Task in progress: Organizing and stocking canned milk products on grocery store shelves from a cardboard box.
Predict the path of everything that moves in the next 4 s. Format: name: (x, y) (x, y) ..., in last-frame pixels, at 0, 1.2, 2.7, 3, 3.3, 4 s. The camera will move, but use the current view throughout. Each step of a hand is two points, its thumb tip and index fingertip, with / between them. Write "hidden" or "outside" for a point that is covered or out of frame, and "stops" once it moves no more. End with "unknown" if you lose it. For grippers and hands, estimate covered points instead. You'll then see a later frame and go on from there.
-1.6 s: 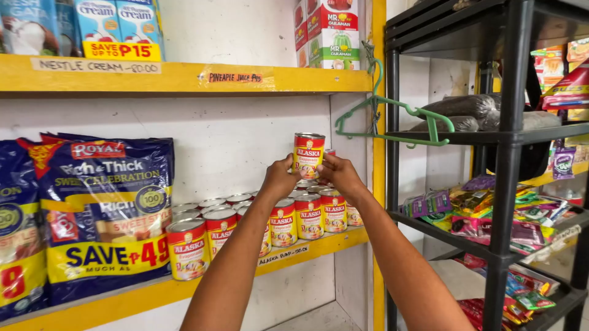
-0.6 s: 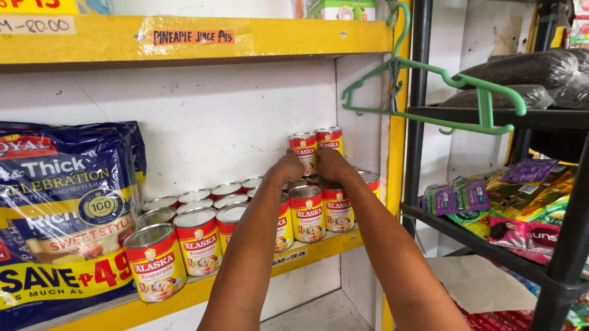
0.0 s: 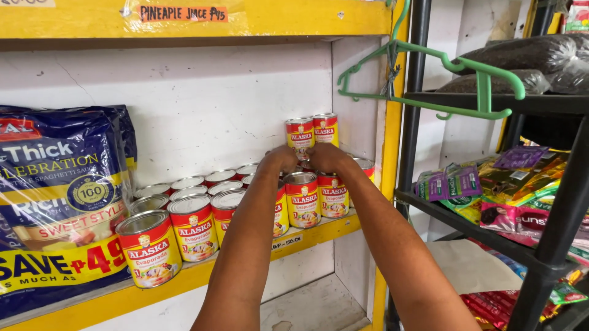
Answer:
red and yellow Alaska milk can: (300, 137) hidden hidden hidden hidden (286, 82)
red and yellow Alaska milk can: hidden outside outside outside outside (248, 82)
left hand: (294, 159)/(292, 155) outside outside outside outside (256, 110)/(251, 100)
right hand: (309, 161)/(308, 155) outside outside outside outside (276, 103)/(276, 102)

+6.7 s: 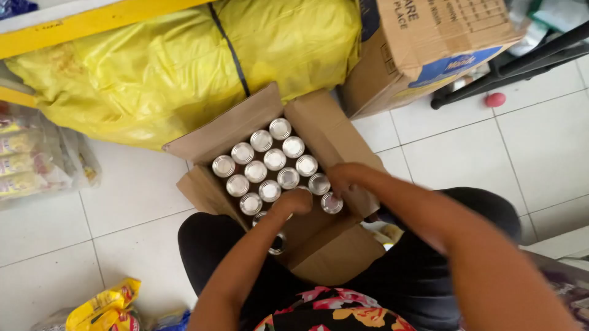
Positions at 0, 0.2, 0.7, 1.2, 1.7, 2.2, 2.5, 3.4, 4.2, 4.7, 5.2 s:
red and yellow Alaska milk can: (332, 202) (331, 199) (329, 192) (304, 190) (298, 169) (303, 108) outside hidden hidden hidden hidden
left hand: (308, 208)/(306, 209) (301, 217)/(299, 216) (289, 218)/(288, 211) (313, 205)/(306, 183) (293, 183)/(293, 168) (297, 130)/(298, 103) outside unknown
right hand: (327, 197)/(329, 187) (326, 193)/(329, 186) (331, 193)/(337, 188) (306, 188)/(321, 183) (305, 175)/(301, 170) (319, 131)/(307, 116) outside unknown

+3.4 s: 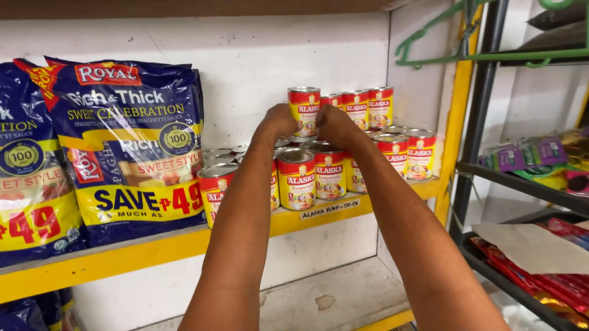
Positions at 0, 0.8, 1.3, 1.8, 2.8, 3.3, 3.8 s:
left hand: (301, 124)/(293, 116) (291, 140)/(288, 135) unknown
right hand: (317, 128)/(319, 120) (322, 136)/(320, 135) (333, 218)/(327, 201) outside outside outside outside

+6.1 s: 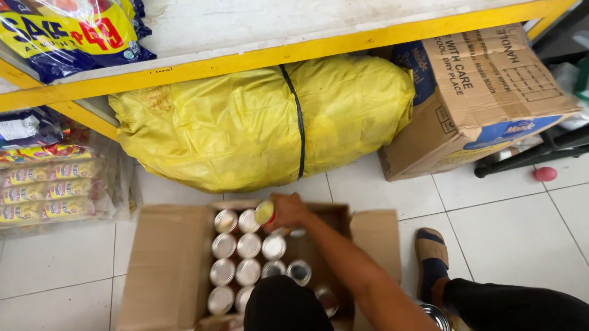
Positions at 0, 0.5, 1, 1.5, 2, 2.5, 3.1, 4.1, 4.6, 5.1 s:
red and yellow Alaska milk can: (267, 215) (310, 197) (349, 272) (338, 275) (350, 305) (352, 300) (350, 305) (339, 310) (330, 270) (318, 270)
open cardboard box of milk cans: (271, 267) (293, 221) (298, 227) stops
large blue-labelled can: hidden (406, 274) (406, 274) (406, 274) (406, 269) (509, 236) (490, 301) hidden hidden outside
large blue-labelled can: (434, 318) (434, 318) (434, 318) (434, 318) (434, 318) (434, 318) (434, 318) outside outside outside
right hand: (267, 233)/(271, 209) (321, 220)/(312, 194) (353, 283)/(338, 261) (384, 243)/(390, 243) (412, 239)/(432, 227) (488, 228)/(542, 244) (484, 277)/(524, 295) (359, 310)/(357, 297) (346, 270)/(344, 252) (337, 300)/(328, 257)

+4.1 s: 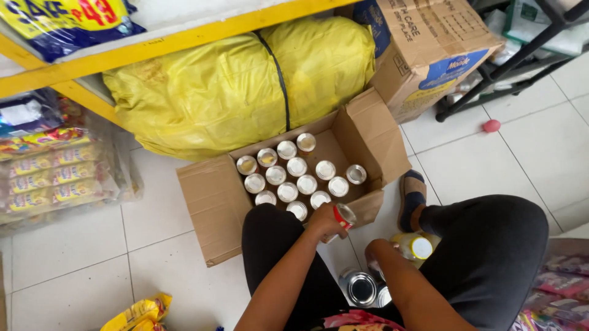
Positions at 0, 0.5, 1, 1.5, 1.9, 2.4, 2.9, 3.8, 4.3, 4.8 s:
red and yellow Alaska milk can: (339, 222) (326, 178) (318, 167) (364, 60) outside outside outside outside hidden hidden
large blue-labelled can: (376, 268) (413, 274) (495, 287) hidden hidden hidden hidden hidden hidden hidden
left hand: (345, 238)/(341, 213) (325, 170)/(328, 161) (315, 191)/(308, 157) (345, 91)/(337, 45) outside outside outside outside unknown
right hand: (355, 223)/(352, 216) (339, 171)/(336, 163) (334, 174)/(324, 152) (384, 85)/(380, 45) outside outside outside outside outside (339, 176)/(338, 171)

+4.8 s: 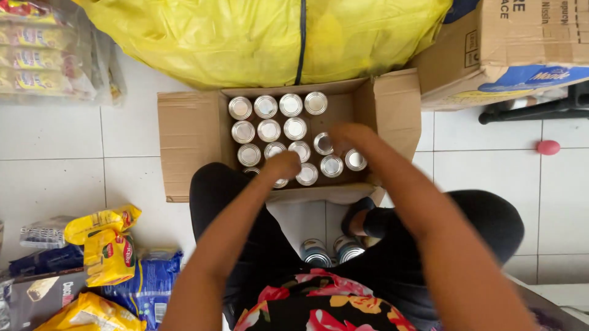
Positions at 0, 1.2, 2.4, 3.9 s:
red and yellow Alaska milk can: (355, 160) (353, 120) hidden hidden
left hand: (300, 170)/(297, 170) (362, 152)/(343, 112) unknown
right hand: (328, 150)/(330, 141) (355, 103)/(373, 115) unknown

